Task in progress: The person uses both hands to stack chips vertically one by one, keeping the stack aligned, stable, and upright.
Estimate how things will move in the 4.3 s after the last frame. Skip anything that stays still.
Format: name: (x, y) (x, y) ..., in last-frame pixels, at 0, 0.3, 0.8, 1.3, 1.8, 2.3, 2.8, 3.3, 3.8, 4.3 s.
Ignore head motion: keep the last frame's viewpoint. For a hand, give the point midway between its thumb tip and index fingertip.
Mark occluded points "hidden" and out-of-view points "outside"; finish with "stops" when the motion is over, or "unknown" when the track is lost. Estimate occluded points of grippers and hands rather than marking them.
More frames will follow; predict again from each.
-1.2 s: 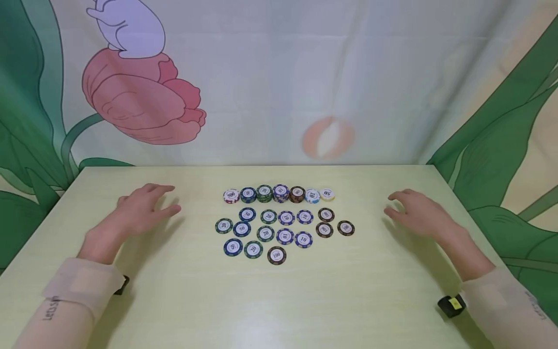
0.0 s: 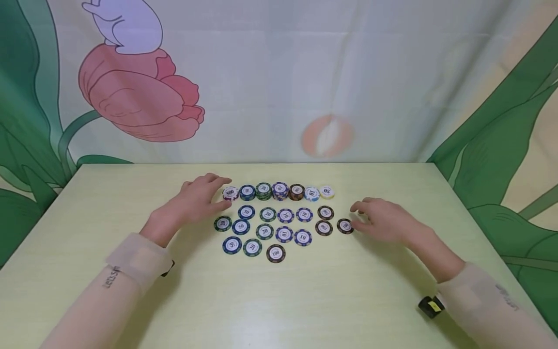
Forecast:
brown poker chip: (345, 226) (345, 226) (346, 225) (345, 225) (345, 225) (346, 226) (346, 226) (344, 220) (332, 208) (313, 202)
left hand: (230, 190) (238, 189) (254, 187) (269, 188) (278, 186) (284, 189) stops
right hand: (338, 215) (332, 217) (331, 221) (331, 222) (331, 222) (332, 222) (335, 223) (333, 218) (319, 207) (304, 200)

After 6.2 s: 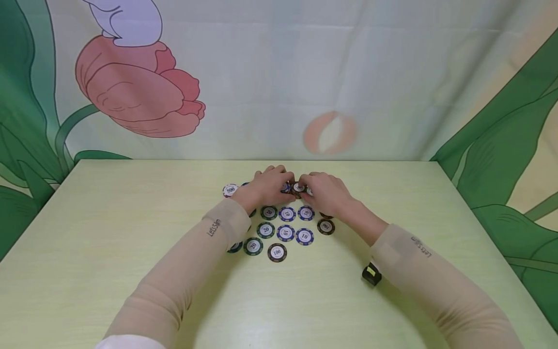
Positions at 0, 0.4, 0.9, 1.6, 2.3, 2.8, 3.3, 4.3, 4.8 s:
brown poker chip: (326, 214) (326, 214) (326, 214) (326, 214) (328, 211) (330, 211) (320, 202) (304, 189) (303, 187)
right hand: (293, 189) (293, 188) (305, 195) (315, 207) (316, 209) (320, 210) (312, 201) (295, 189) (297, 189)

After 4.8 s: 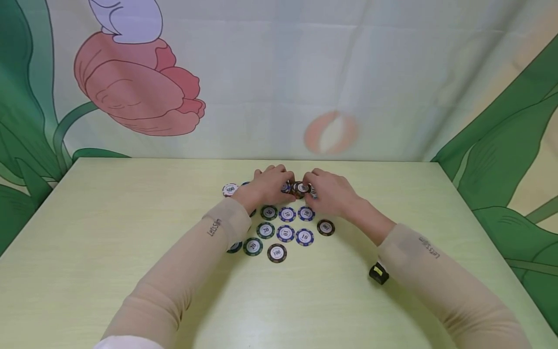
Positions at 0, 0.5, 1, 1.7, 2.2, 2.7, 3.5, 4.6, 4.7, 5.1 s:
brown poker chip: (325, 228) (325, 228) (325, 228) (325, 228) (325, 228) (326, 224) (325, 215) (317, 203) (314, 199) (309, 193)
right hand: (298, 189) (296, 189) (294, 189) (298, 190) (310, 209) (315, 213) (313, 213) (306, 201) (304, 199) (299, 193)

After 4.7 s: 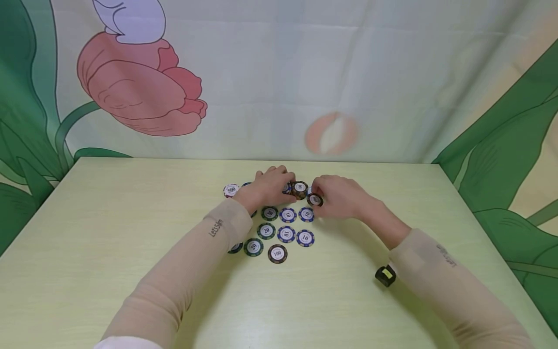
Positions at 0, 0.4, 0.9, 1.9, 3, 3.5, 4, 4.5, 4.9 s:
brown poker chip: (315, 200) (310, 194) (305, 189) (301, 186) stops
left hand: (288, 190) (288, 190) (288, 190) (288, 190) (288, 189) (287, 189) (282, 188) (277, 188) (277, 186)
right hand: (305, 200) (300, 194) (295, 190) (295, 190) (296, 187) (300, 204) (300, 212) stops

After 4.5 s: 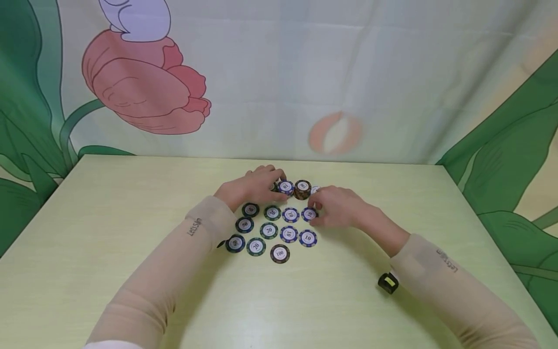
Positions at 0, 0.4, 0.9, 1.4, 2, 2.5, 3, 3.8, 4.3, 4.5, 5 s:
purple poker chip: (310, 214) (309, 215) (310, 216) (304, 205) (293, 196) (289, 192) (288, 190) (287, 186) stops
right hand: (302, 212) (301, 211) (303, 213) (298, 203) (287, 194) (284, 193) (285, 192) (283, 188) (287, 196) (293, 214) (301, 226)

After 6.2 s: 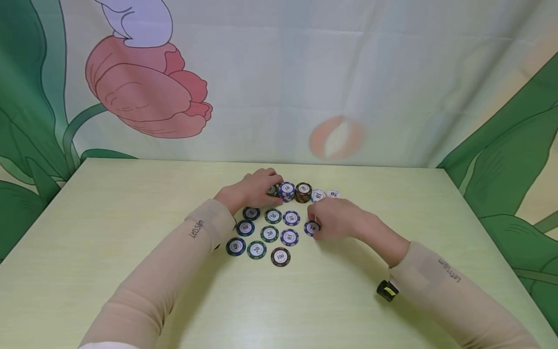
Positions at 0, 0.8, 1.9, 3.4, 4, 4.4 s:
purple poker chip: (312, 228) (312, 228) (298, 203) (288, 191) stops
right hand: (305, 223) (306, 224) (293, 202) (287, 193) stops

